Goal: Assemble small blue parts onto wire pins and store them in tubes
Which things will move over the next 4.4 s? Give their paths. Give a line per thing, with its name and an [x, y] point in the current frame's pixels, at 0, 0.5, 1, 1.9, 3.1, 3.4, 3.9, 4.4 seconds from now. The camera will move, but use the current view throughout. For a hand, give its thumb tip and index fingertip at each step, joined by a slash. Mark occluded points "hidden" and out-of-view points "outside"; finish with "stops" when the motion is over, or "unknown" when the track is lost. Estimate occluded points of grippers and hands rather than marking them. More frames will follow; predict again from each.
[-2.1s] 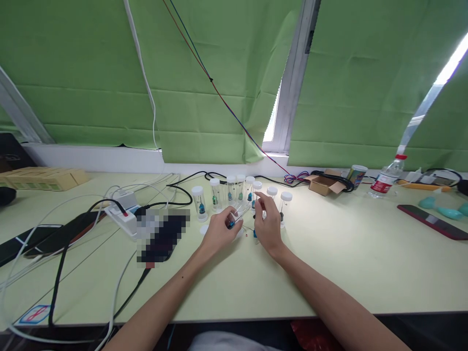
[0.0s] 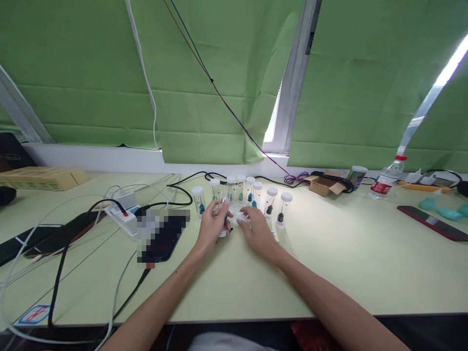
clear plastic tube: [224, 206] [235, 211] [239, 217] [241, 223] stops
white tube cap: [241, 217] [254, 204] [255, 207] [256, 212] stops
left hand: [230, 202]/[228, 205] [242, 214]/[240, 207] [247, 220]/[245, 211] [248, 226]/[250, 216] [249, 229]/[250, 218] [248, 229]/[250, 220] [249, 228]/[250, 222] [249, 226]/[248, 230]
right hand: [241, 220]/[239, 214] [256, 204]/[251, 198] unknown

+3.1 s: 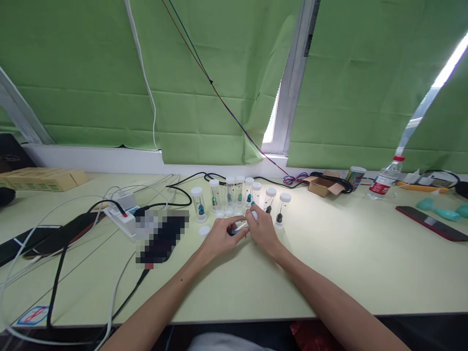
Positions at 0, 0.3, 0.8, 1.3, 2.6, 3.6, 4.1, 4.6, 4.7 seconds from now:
clear plastic tube: [241, 224] [241, 225] [241, 225] [240, 224] [240, 215] [251, 211] [253, 208] [249, 203] [249, 203]
white tube cap: [254, 214] [254, 215] [254, 215] [254, 214] [250, 205] [252, 201] [254, 198] [250, 190] [250, 190]
left hand: [248, 229]/[249, 219] [247, 230]/[249, 221] [248, 228]/[249, 223] [248, 227]/[247, 231] [244, 221]/[240, 210] [233, 213]/[234, 214] stops
right hand: [249, 211]/[252, 220] [250, 212]/[252, 220] [247, 210]/[250, 220] [243, 213]/[248, 218] [239, 213]/[244, 214] [246, 208]/[254, 212] [247, 206]/[255, 208] stops

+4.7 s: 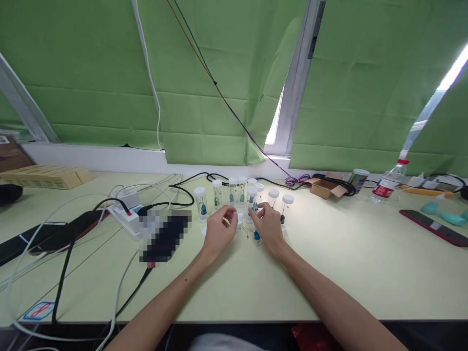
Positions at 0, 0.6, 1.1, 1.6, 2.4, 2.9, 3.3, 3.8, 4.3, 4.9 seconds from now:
left hand: [236, 215]/[237, 215] [231, 214]/[232, 215] [223, 217]/[224, 219] [226, 216]/[221, 228] [231, 221]/[228, 228] [227, 223]/[229, 224] [223, 218]/[226, 221] [225, 216]/[228, 220] [239, 209]/[236, 225] [266, 196]/[261, 212]
right hand: [251, 209]/[256, 208] [243, 229]/[240, 233] [253, 213]/[250, 218] [259, 215]/[258, 220] [250, 235]/[254, 231] [238, 230]/[237, 227] [229, 237]/[227, 234] [230, 238]/[228, 240] [238, 228]/[236, 235] [262, 214]/[256, 217]

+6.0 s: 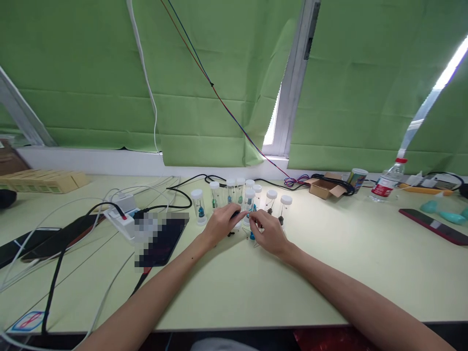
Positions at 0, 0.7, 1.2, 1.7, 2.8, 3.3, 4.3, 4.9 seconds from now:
small blue part: hidden hidden hidden [239, 212] [237, 208] [241, 213] [250, 224] [250, 223]
thin wire pin: [246, 213] [243, 212] [247, 215] hidden hidden [251, 214] [256, 221] [256, 220]
left hand: [244, 213]/[239, 216] [245, 212]/[242, 220] [249, 212]/[248, 224] [241, 203]/[246, 211] [242, 211]/[240, 205] [246, 215]/[245, 213] [253, 226]/[256, 226] [252, 226]/[255, 222]
right hand: [253, 220]/[248, 221] [245, 237]/[246, 238] [246, 234]/[246, 234] [245, 234]/[247, 234] [255, 217]/[254, 224] [267, 212]/[265, 220] stops

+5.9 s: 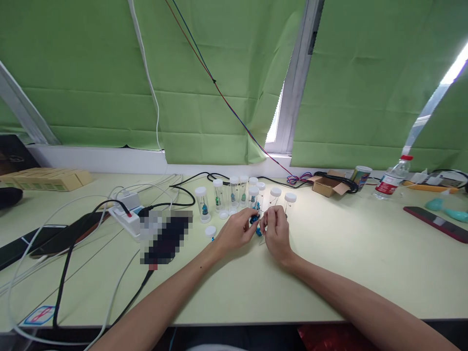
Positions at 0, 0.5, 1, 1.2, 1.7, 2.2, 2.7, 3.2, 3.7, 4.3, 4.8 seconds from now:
small blue part: [254, 219] [254, 219] [253, 218] [254, 218] [252, 218] [251, 220] [243, 213] [241, 212] [242, 214] stops
thin wire pin: [260, 216] [260, 216] [260, 214] [260, 214] [260, 214] [258, 213] [248, 205] hidden hidden hidden hidden
left hand: [256, 223]/[259, 218] [256, 223]/[259, 218] [256, 222]/[258, 216] [256, 221]/[258, 216] [258, 221]/[258, 218] [257, 213]/[259, 219] [248, 203]/[249, 209] [244, 200]/[244, 206] [245, 202]/[246, 208] [244, 200]/[246, 210] [248, 202]/[249, 212]
right hand: [270, 210]/[268, 218] [271, 209]/[270, 219] [270, 209]/[271, 220] [270, 209]/[271, 221] [266, 210]/[268, 221] [264, 211]/[266, 221] [257, 216]/[255, 223] [246, 231]/[241, 231] [246, 230]/[244, 234] [248, 226]/[246, 230] [257, 214]/[256, 217]

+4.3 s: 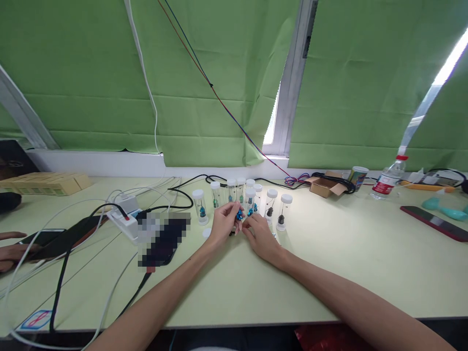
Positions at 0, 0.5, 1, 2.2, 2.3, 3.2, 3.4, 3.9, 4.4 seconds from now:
small blue part: [239, 215] [242, 216] [244, 216] [247, 223] [247, 223] [246, 227] stops
left hand: [241, 202]/[243, 212] [245, 204]/[246, 214] [245, 203]/[248, 215] [251, 209]/[249, 223] [251, 210]/[249, 224] [252, 213]/[252, 224] stops
right hand: [246, 228]/[243, 232] [254, 216]/[253, 219] [255, 215]/[254, 219] [254, 215]/[253, 219] [254, 215]/[253, 220] [250, 218]/[249, 222] stops

